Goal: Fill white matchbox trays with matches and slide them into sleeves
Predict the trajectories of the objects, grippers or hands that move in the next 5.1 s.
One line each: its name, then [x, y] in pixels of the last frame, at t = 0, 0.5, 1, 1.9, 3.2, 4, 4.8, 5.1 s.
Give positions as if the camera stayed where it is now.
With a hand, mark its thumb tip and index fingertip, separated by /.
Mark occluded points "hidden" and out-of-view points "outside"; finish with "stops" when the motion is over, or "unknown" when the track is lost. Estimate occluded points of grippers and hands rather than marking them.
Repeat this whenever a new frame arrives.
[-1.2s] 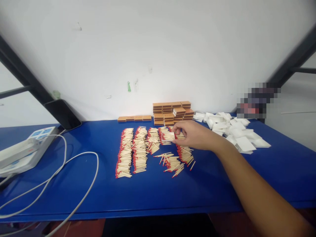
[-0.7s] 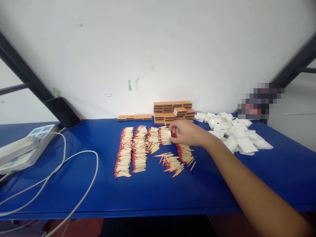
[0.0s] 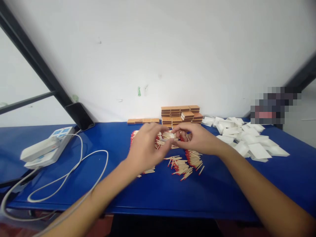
white matchbox tray: [168, 136] [163, 136] [159, 139] [150, 139] [156, 145] [153, 139] [157, 145] [157, 145]
small bunch of red-tipped matches: hidden hidden hidden hidden hidden [177, 147] [165, 144] [165, 144]
left hand: [174, 141]/[173, 136] [157, 130]/[159, 134] [156, 143]/[156, 135] [155, 143]/[154, 135] [164, 150]/[163, 141] [161, 144]/[158, 136] [164, 151]/[163, 142] [163, 149]/[163, 140]
right hand: [172, 143]/[172, 136] [167, 141]/[168, 135] [167, 144]/[168, 138] [180, 143]/[181, 145] [166, 144]/[168, 145] [179, 151]/[181, 152] [169, 143]/[171, 146] [171, 140]/[171, 143]

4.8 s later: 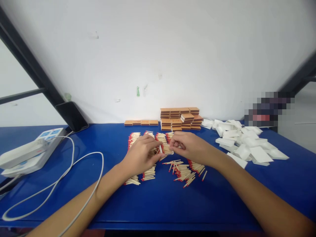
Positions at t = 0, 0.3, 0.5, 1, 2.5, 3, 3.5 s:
white matchbox tray: [158, 149] [159, 148] [155, 143] [155, 143] [159, 149] stops
small bunch of red-tipped matches: hidden hidden [175, 148] [176, 148] [167, 148] stops
left hand: [166, 155]/[165, 146] [166, 154]/[165, 144] [162, 149]/[160, 140] [161, 148]/[159, 138] [167, 154]/[165, 144] stops
right hand: [171, 147]/[173, 149] [173, 143]/[174, 147] [180, 148]/[180, 150] [182, 150]/[182, 152] [174, 149]/[176, 152] [171, 149]/[174, 150] [172, 147]/[176, 151]

